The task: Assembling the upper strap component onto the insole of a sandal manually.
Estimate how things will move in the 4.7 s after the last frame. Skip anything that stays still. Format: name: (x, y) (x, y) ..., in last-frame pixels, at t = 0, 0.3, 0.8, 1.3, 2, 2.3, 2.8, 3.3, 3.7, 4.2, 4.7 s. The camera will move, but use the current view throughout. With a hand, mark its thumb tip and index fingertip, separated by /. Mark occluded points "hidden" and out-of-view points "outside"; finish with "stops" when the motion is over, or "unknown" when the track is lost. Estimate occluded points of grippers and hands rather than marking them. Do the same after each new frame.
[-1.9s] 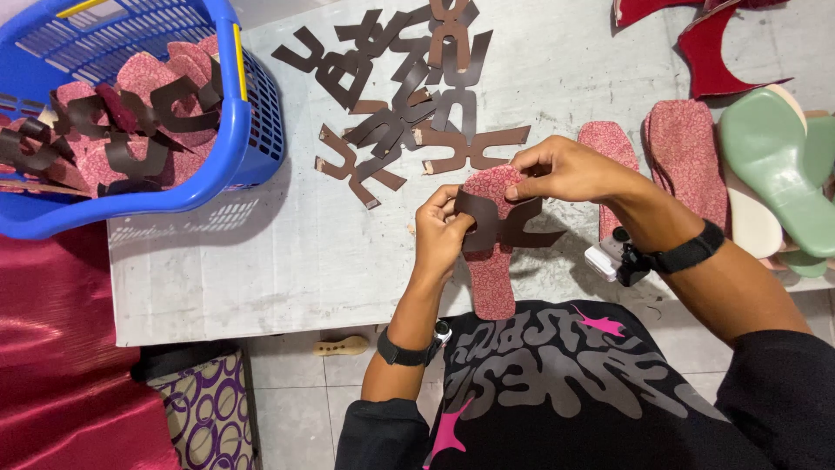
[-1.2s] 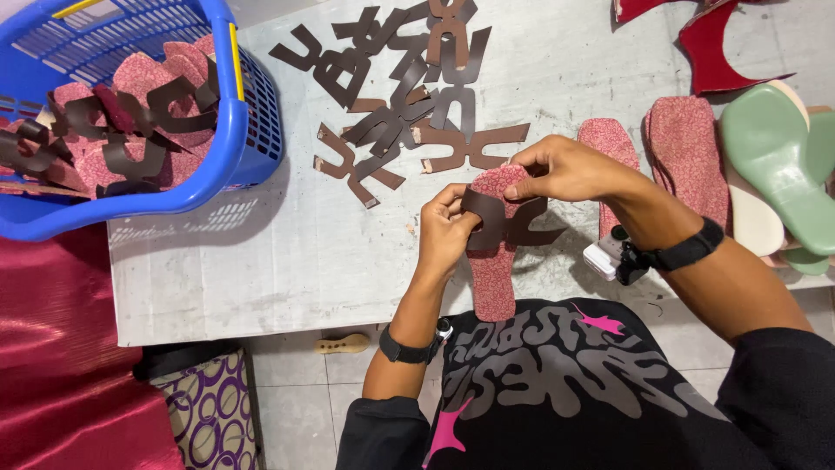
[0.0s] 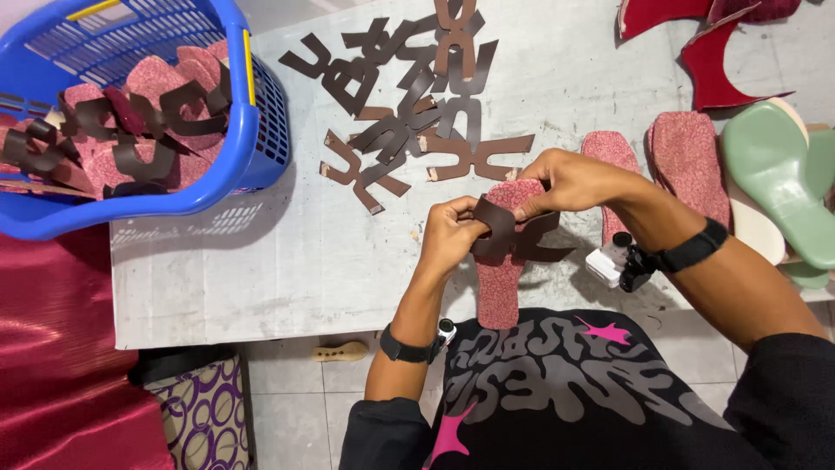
pink patterned insole: (501, 255) (503, 251) (499, 232) (490, 246) (484, 257) (476, 259) (443, 267) (373, 279) (349, 284) (330, 240) (354, 233)
dark brown H-shaped strap: (510, 234) (512, 229) (513, 207) (499, 220) (492, 230) (485, 234) (442, 251) (366, 271) (338, 276) (306, 224) (328, 216)
left hand: (487, 224)/(492, 211) (487, 221)/(494, 206) (469, 226)/(454, 190) (471, 233)/(463, 204) (470, 234)/(473, 240) (465, 243)/(467, 236) (393, 219)/(415, 223) (364, 252)/(357, 258) (329, 252)/(339, 254) (299, 207)/(313, 208) (311, 205)/(325, 208)
right hand: (519, 220)/(510, 214) (519, 213)/(504, 201) (528, 187)/(516, 176) (514, 203)/(502, 191) (506, 214)/(498, 206) (499, 215)/(490, 206) (445, 231)/(444, 228) (364, 256)/(369, 241) (332, 218)/(336, 216) (330, 232)/(319, 198) (356, 216)/(357, 196)

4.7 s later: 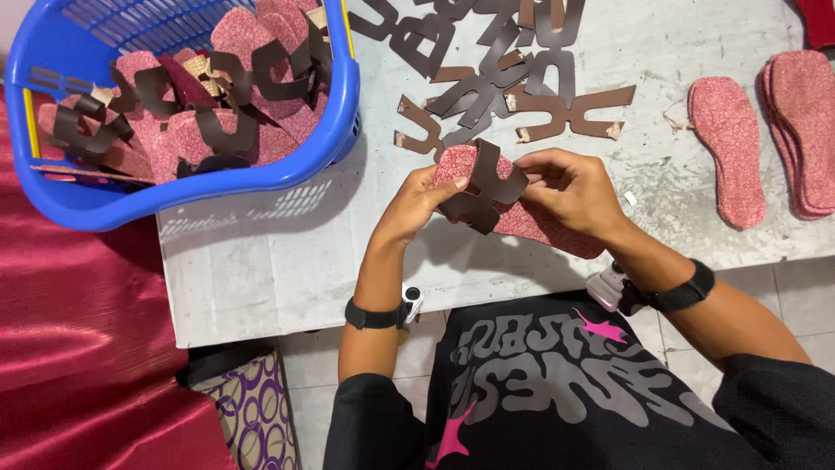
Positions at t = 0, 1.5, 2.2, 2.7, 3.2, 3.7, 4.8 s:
pink patterned insole: (517, 209) (527, 215) (548, 244) (595, 258) (673, 249) (736, 235) (672, 236)
dark brown H-shaped strap: (481, 192) (496, 209) (512, 235) (559, 251) (641, 246) (707, 232) (640, 234)
left hand: (464, 179)/(472, 183) (480, 199)/(489, 194) (497, 221)/(507, 214) (546, 237)/(554, 229) (610, 229)/(615, 227) (675, 221)/(679, 211) (629, 220)/(631, 209)
right hand: (522, 189)/(518, 167) (526, 187)/(517, 191) (543, 225)/(537, 223) (592, 239)/(579, 234) (691, 240)/(734, 188) (768, 214)/(771, 197) (669, 225)/(658, 221)

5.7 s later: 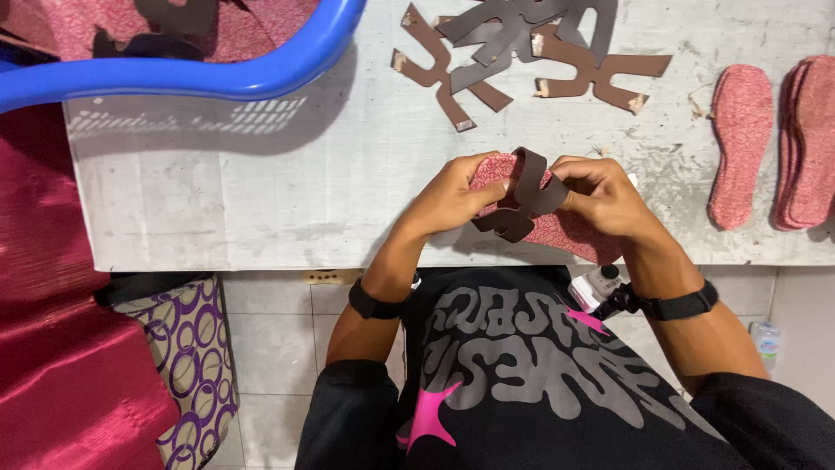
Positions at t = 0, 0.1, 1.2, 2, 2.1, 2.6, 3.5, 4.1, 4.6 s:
pink patterned insole: (544, 215) (535, 214) (533, 235) (540, 244) (542, 242) (539, 229) (526, 198) stops
dark brown H-shaped strap: (521, 205) (511, 204) (508, 217) (509, 228) (508, 221) (504, 212) (497, 184) (500, 181) (506, 186)
left hand: (509, 187)/(520, 169) (499, 187)/(511, 169) (500, 197)/(512, 186) (504, 200)/(503, 200) (499, 193)/(500, 192) (500, 180)/(498, 181) (490, 149)/(492, 149) (496, 147)/(500, 142) (503, 152)/(501, 153)
right hand: (551, 200)/(542, 192) (541, 198)/(532, 190) (537, 215)/(535, 214) (540, 227)/(558, 233) (541, 220)/(569, 226) (538, 211)/(526, 205) (537, 184)/(545, 147) (538, 180)/(537, 153) (540, 181)/(532, 173)

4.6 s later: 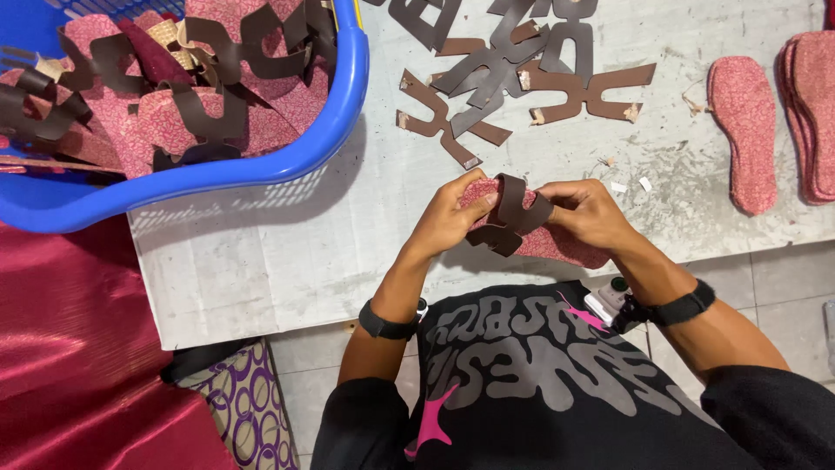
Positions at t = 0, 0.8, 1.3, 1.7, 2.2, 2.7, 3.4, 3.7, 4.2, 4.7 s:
pink patterned insole: (532, 230) (539, 239) (540, 241) (540, 246) (542, 246) stops
left hand: (497, 195)/(495, 195) (498, 200)/(496, 202) (499, 203)/(495, 208) (498, 209)/(496, 212) (502, 211)/(499, 212) (502, 206)/(502, 209) (504, 203)/(502, 207) stops
right hand: (537, 211)/(528, 205) (534, 221)/(528, 217) (533, 222)/(547, 225) (534, 226)/(536, 227) (536, 225)/(535, 226) (537, 222)/(544, 226) (534, 217)/(532, 222) (536, 219)/(540, 226) (534, 219)/(535, 222) (540, 218)/(545, 222)

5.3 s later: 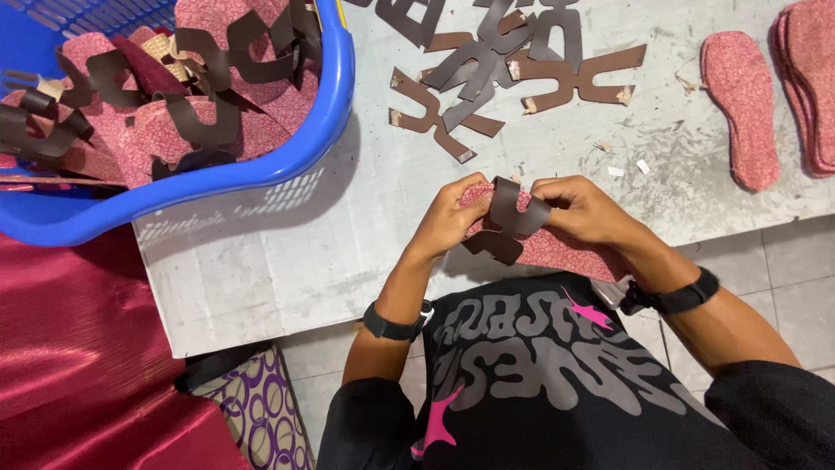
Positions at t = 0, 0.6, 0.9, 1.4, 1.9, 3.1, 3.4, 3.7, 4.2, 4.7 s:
pink patterned insole: (540, 239) (546, 244) (551, 246) (553, 249) (554, 256) (703, 216) (684, 206) (626, 201) (503, 211) (420, 194)
dark brown H-shaped strap: (506, 227) (513, 233) (518, 234) (519, 235) (519, 242) (661, 209) (642, 200) (589, 199) (473, 208) (386, 186)
left hand: (495, 197)/(494, 205) (503, 202)/(504, 209) (511, 204)/(509, 210) (509, 205)/(510, 210) (510, 211)/(511, 216) (662, 176)/(653, 186) (639, 169)/(635, 177) (576, 172)/(573, 178) (445, 186)/(452, 186) (354, 163)/(356, 163)
right hand: (529, 212)/(536, 219) (533, 219)/(536, 227) (540, 219)/(531, 224) (538, 220)/(538, 229) (543, 236)/(541, 241) (689, 197)/(686, 206) (666, 189)/(661, 193) (615, 183)/(598, 179) (496, 187)/(481, 174) (416, 167)/(397, 155)

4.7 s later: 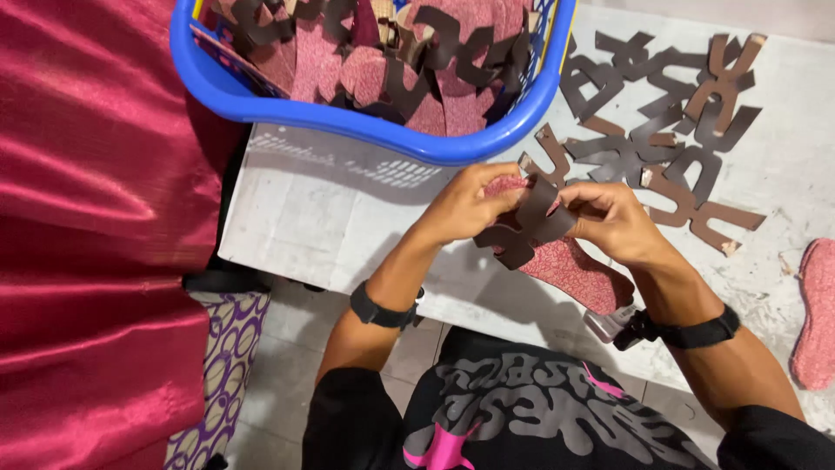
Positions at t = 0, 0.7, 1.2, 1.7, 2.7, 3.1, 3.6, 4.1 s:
pink patterned insole: (553, 251) (510, 173) (499, 182) (505, 191) (523, 205) (520, 208) (536, 214) (575, 220)
dark brown H-shaped strap: (527, 227) (485, 137) (476, 148) (479, 156) (493, 178) (490, 180) (506, 189) (570, 185)
left hand: (522, 194)/(521, 195) (484, 93)/(489, 68) (476, 109)/(484, 88) (480, 115)/(485, 109) (483, 148)/(494, 143) (481, 156)/(495, 145) (500, 163)/(513, 155) (506, 172)/(529, 166)
right hand: (558, 227)/(548, 208) (517, 141)/(514, 121) (511, 148)/(504, 133) (513, 164)/(504, 153) (525, 177)/(518, 175) (523, 180)/(518, 178) (539, 190)/(533, 188) (595, 202)/(591, 200)

